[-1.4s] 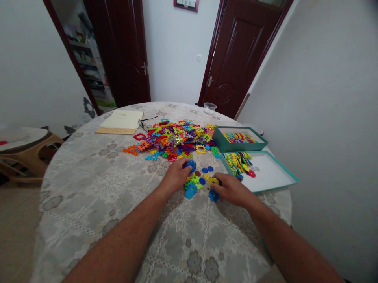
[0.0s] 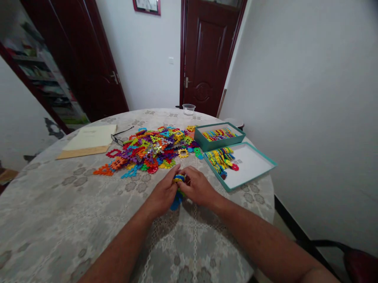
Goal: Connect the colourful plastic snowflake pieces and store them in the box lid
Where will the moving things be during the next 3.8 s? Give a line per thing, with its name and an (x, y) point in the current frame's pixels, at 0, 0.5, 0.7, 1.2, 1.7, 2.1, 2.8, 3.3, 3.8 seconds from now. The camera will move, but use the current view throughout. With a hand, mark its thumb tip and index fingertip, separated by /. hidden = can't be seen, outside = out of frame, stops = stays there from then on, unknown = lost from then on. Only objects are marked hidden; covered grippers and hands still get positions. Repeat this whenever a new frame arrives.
stack of blue and yellow snowflake discs: (180, 179) (230, 157) (227, 159) hidden hidden hidden hidden hidden hidden
light blue snowflake disc: (200, 200) (200, 200) (200, 200) (200, 200) (200, 200) (200, 200) (186, 191) (185, 190) hidden
stack of green and blue snowflake discs: hidden (182, 192) (182, 192) (182, 192) (180, 184) (174, 186) (169, 192) (169, 191) (172, 191)
left hand: (178, 182)/(179, 165) (178, 200)/(184, 180) (174, 208)/(179, 185) (176, 194)/(179, 178) (175, 189)/(176, 175) (174, 192)/(174, 181) (172, 194)/(178, 189) (175, 194)/(179, 192) (177, 192)/(179, 193)
right hand: (180, 183)/(177, 179) (230, 157)/(228, 153) (227, 163)/(225, 160) (227, 160)/(222, 163) (228, 162)/(224, 165) (207, 187)/(206, 185) (189, 193)/(187, 189) (188, 193)/(189, 189) (187, 190)/(184, 189)

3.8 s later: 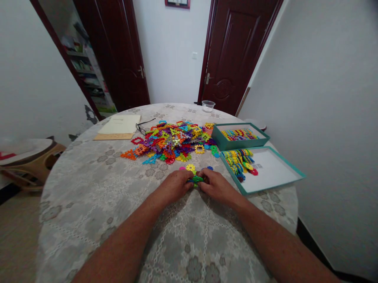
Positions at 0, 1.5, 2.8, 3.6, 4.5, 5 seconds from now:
stack of green and blue snowflake discs: (196, 180) (231, 169) hidden hidden hidden hidden
left hand: (191, 185)/(193, 185) (196, 184)/(200, 177) (194, 188)/(193, 170) (187, 179)/(185, 176) stops
right hand: (201, 184)/(199, 183) (207, 179)/(205, 173) (229, 161)/(225, 159) (199, 178)/(197, 173) (196, 182)/(197, 177) (198, 182)/(198, 177)

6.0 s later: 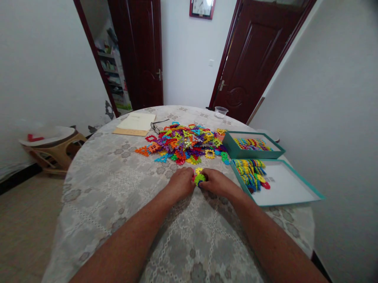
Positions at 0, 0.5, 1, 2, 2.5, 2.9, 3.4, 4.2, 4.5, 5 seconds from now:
stack of lime green snowflake discs: (200, 179) (203, 178) (206, 174) (260, 173) hidden hidden hidden hidden hidden hidden
bunch of small blue and yellow discs: hidden hidden hidden (216, 175) (216, 175) (216, 175) (217, 174) (207, 182) stops
left hand: (193, 181)/(193, 180) (198, 185)/(199, 181) (203, 178)/(201, 176) (190, 167)/(189, 168) (187, 169)/(187, 166) (199, 181)/(200, 175) (206, 190)/(206, 189) (204, 187)/(202, 184) (204, 187)/(202, 184) (197, 180)/(199, 169)
right hand: (202, 184)/(201, 181) (204, 184)/(205, 181) (206, 179)/(207, 178) (261, 173)/(259, 175) (220, 175)/(218, 170) (223, 175)/(222, 175) (217, 178)/(217, 175) (211, 182)/(209, 181) (211, 184)/(207, 180) (210, 189)/(207, 186)

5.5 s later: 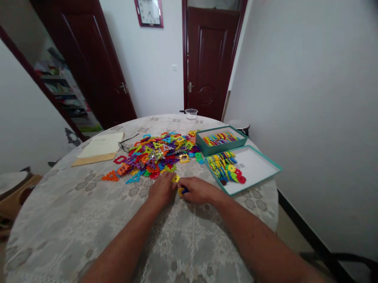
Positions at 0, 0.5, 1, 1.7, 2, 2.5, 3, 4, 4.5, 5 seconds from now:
bunch of small blue and yellow discs: (183, 190) (230, 159) hidden hidden hidden hidden hidden hidden hidden hidden
yellow snowflake disc: (176, 178) (177, 178) (186, 177) (230, 158) hidden hidden hidden hidden hidden hidden
pile of colourful plastic pieces: (156, 153) (156, 153) (156, 153) (156, 153) (156, 153) (156, 153) (159, 156) (167, 159) (172, 158) (173, 160)
left hand: (175, 183)/(176, 176) (176, 182)/(175, 177) (186, 180)/(185, 181) (184, 183)/(183, 185) (168, 173)/(169, 173) (116, 167)/(115, 163) (126, 156)/(131, 156) (160, 165)/(161, 161) (164, 170)/(165, 170) (175, 200)/(173, 186)
right hand: (186, 195)/(182, 193) (232, 162)/(227, 160) (216, 160)/(212, 159) (230, 158)/(228, 157) (208, 163)/(204, 162) (171, 199)/(167, 189) (171, 201)/(165, 189) (168, 199)/(167, 178) (177, 191)/(171, 173) (184, 173)/(179, 164)

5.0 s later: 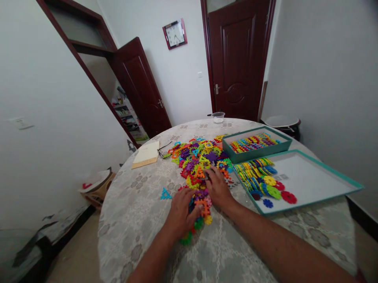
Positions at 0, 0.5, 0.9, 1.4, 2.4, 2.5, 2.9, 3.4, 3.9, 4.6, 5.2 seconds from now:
stack of orange and blue square pieces: hidden hidden hidden (213, 191) (208, 193) (208, 194) (203, 196) (204, 203) (204, 206) (202, 204) (205, 201)
left hand: (201, 207)/(198, 192) (208, 223)/(199, 195) (206, 194)/(201, 179) (198, 195)/(196, 183) (191, 196)/(193, 187) (190, 193)/(193, 189) (198, 199)/(201, 198) (170, 189)/(175, 183) (184, 200)/(186, 194) (193, 203)/(195, 200) (199, 204)/(201, 204)
right hand: (210, 180)/(205, 170) (203, 190)/(194, 184) (215, 182)/(209, 177) (216, 189)/(212, 183) (212, 190)/(208, 188) (212, 190)/(207, 187) (210, 194)/(203, 189) (207, 204)/(205, 201) (208, 207)/(203, 202) (207, 205)/(200, 201) (211, 205)/(204, 200)

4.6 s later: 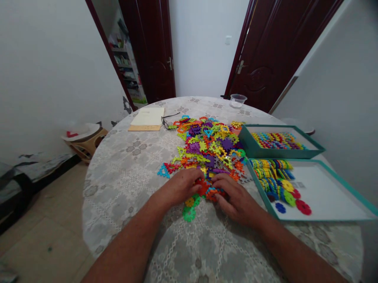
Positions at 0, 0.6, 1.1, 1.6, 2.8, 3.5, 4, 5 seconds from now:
stack of orange and blue square pieces: (211, 192) (216, 189) (212, 194) (211, 195) (212, 195) (213, 187) (214, 186) (255, 131)
left hand: (199, 187)/(202, 185) (208, 190)/(210, 191) (209, 196)/(211, 192) (206, 198)/(208, 196) (207, 198)/(209, 195) (208, 192)/(215, 177) (207, 190)/(215, 176) (193, 166)/(196, 163)
right hand: (218, 195)/(211, 189) (224, 197)/(217, 190) (220, 186)/(214, 182) (226, 181)/(223, 180) (218, 179)/(215, 178) (222, 184)/(214, 182) (215, 196)/(211, 182) (256, 128)/(253, 131)

